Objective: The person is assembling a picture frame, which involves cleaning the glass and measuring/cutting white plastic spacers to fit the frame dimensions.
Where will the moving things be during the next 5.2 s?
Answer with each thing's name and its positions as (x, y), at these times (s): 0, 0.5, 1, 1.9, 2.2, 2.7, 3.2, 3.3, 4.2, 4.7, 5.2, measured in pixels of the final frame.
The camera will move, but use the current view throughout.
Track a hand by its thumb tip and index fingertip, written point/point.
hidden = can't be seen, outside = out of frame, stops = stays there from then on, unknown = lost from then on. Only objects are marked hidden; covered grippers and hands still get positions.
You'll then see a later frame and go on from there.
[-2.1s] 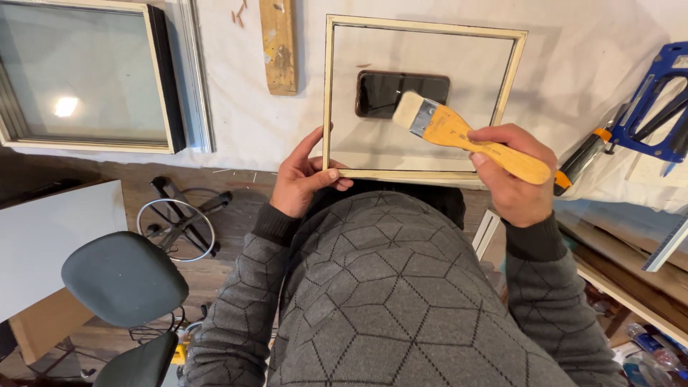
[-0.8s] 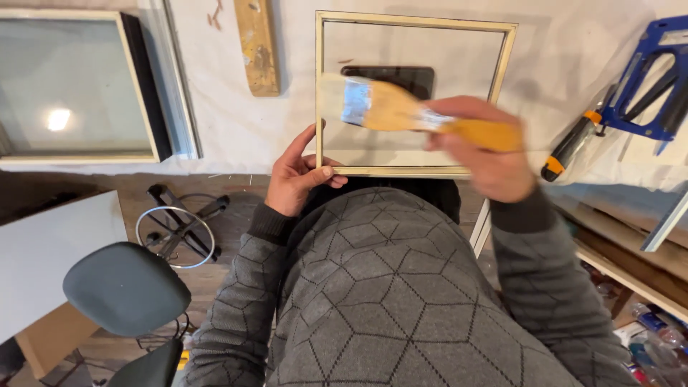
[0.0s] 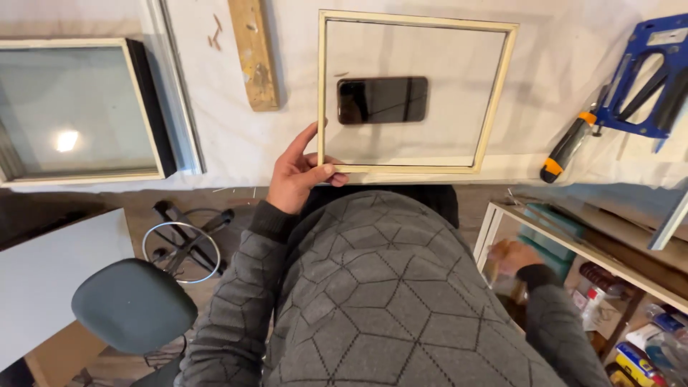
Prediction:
wooden picture frame with glass: (410, 95) (406, 93) (403, 90) (400, 91) (396, 92) (402, 90) (405, 92) (406, 92) (411, 85) stops
flat brush with yellow handle: (493, 267) (394, 155) (430, 118) (545, 166) (485, 158) (508, 114) (406, 114) (435, 87) (552, 201) (428, 109) (469, 146)
right hand: (509, 228)/(494, 231) (409, 164)/(402, 148) (448, 124)/(443, 110) (564, 167)/(556, 166) (504, 160)/(499, 153) (535, 119)/(527, 118) (460, 106)/(438, 102) (506, 84)/(476, 85) (589, 196)/(583, 204) (445, 128)/(440, 113) (483, 165)/(461, 165)

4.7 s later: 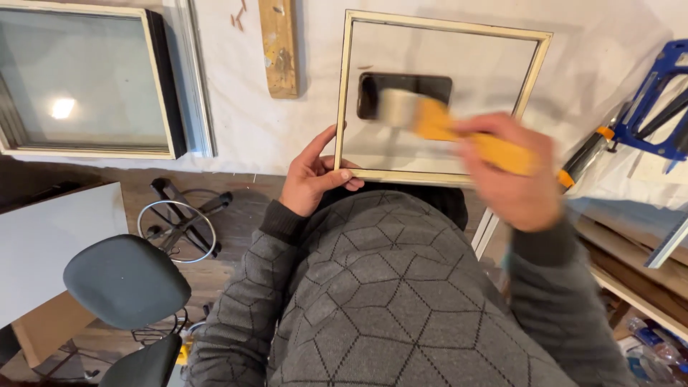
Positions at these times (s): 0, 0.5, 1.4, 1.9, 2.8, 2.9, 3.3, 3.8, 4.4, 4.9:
wooden picture frame with glass: (435, 99) (432, 98) (439, 98) (426, 95) (412, 101) (410, 100) (411, 100) (412, 94) (379, 72) (390, 73)
flat brush with yellow handle: (454, 129) (492, 169) (408, 178) (446, 184) (513, 187) (518, 183) (537, 204) (644, 91) (588, 99) (588, 99)
black smartphone: (404, 95) (404, 95) (404, 95) (404, 95) (404, 95) (404, 95) (404, 95) (404, 95) (404, 95) (547, 10)
left hand: (345, 173)/(336, 124) (343, 171)/(335, 121) (348, 175)/(342, 123) (340, 173)/(332, 124) (329, 179)/(319, 131) (328, 178)/(318, 130) (329, 175)/(318, 128) (329, 173)/(318, 125) (305, 162)/(288, 112) (315, 155)/(301, 107)
right hand: (464, 146)/(461, 130) (499, 186)/(478, 184) (440, 179)/(412, 193) (466, 207)/(447, 196) (548, 163)/(516, 149) (559, 163)/(523, 149) (567, 172)/(543, 185) (610, 139)/(600, 127) (437, 135)/(455, 85) (512, 58)/(550, 22)

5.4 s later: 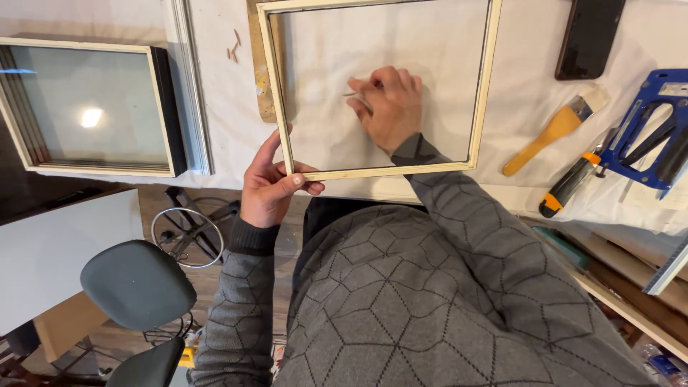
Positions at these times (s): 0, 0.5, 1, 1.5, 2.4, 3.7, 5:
wooden picture frame with glass: (380, 86) (384, 104) (384, 109) (381, 112) (382, 111) (382, 99) (382, 99)
left hand: (299, 176)/(285, 125) (303, 176)/(293, 128) (306, 170)/(300, 126) (312, 178)/(299, 131) (316, 172)/(302, 125) (321, 162)/(297, 130) (342, 137)/(343, 122)
right hand: (351, 106)/(356, 87) (505, 252)/(512, 261) (447, 189)/(463, 150) (437, 182)/(456, 148) (435, 184)/(452, 144) (493, 71)/(506, 51) (393, 123)/(390, 124)

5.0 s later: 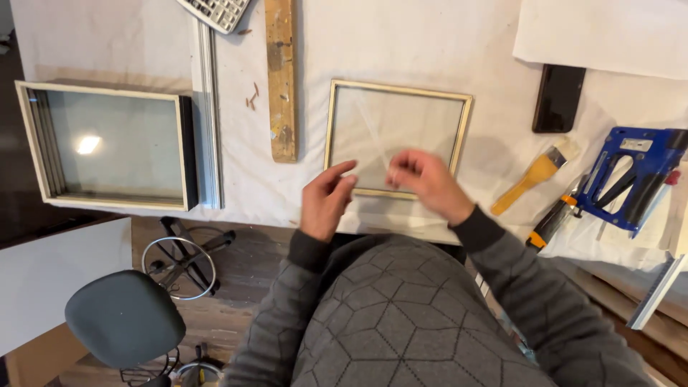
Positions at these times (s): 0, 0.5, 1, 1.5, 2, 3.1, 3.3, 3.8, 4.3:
thin white plastic spacer strip: (376, 140) (344, 162) (414, 183) (396, 194) (380, 198) (385, 199) (386, 199) (388, 199) (391, 206)
left hand: (352, 177)/(353, 164) (367, 195)/(368, 200) (169, 156)/(183, 155) (282, 194)/(275, 183) (299, 198)/(291, 184) (319, 195)/(321, 190) (318, 194)/(320, 189) (324, 194)/(326, 190) (332, 200)/(333, 197)
right hand: (396, 167)/(394, 168) (387, 224)/(387, 220) (453, 235)/(456, 230) (457, 210)/(460, 207) (447, 209)/(449, 205) (445, 211)/(448, 205) (446, 212)/(451, 203) (657, 246)/(648, 245) (595, 249)/(597, 258)

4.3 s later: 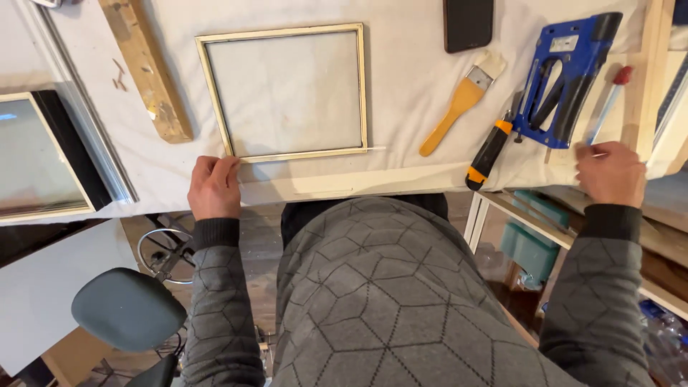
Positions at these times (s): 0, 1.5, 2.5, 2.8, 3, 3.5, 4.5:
thin white plastic spacer strip: (310, 154) (289, 152) stops
blue pen with red cap: (608, 105) (397, 167) (392, 164) (392, 164) (393, 163) (412, 128) (393, 120)
left hand: (234, 162)/(235, 158) (345, 149)/(338, 146) stops
right hand: (568, 150)/(575, 160) (362, 153)/(367, 150) (356, 151)/(364, 149) (355, 151)/(364, 149) (356, 151)/(364, 149) (372, 137)/(371, 139) (358, 139)/(359, 136)

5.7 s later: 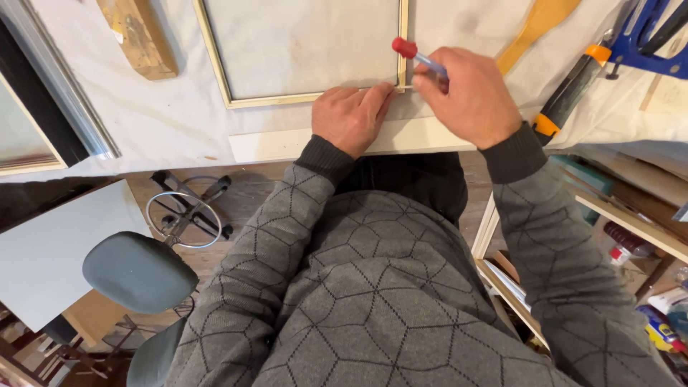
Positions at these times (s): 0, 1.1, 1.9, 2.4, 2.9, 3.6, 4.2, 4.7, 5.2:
thin white plastic spacer strip: (320, 96) (264, 173) (243, 189) (226, 183) (211, 175) stops
blue pen with red cap: (424, 59) (494, 74) stops
black and orange utility knife: (573, 89) (573, 89) (596, 113) (540, 192) (341, 200) (332, 195) stops
left hand: (395, 91)/(388, 89) (302, 162)/(301, 157) (291, 180)/(298, 170) (265, 182)/(269, 173) (266, 179)/(266, 165) stops
right hand: (420, 71)/(435, 71) (370, 167)/(372, 160) (562, 139)/(601, 134) (526, 210)/(534, 202) (342, 217)/(352, 194) (338, 218)/(345, 195) (337, 219)/(342, 197) (336, 215)/(348, 204) (337, 215)/(350, 202)

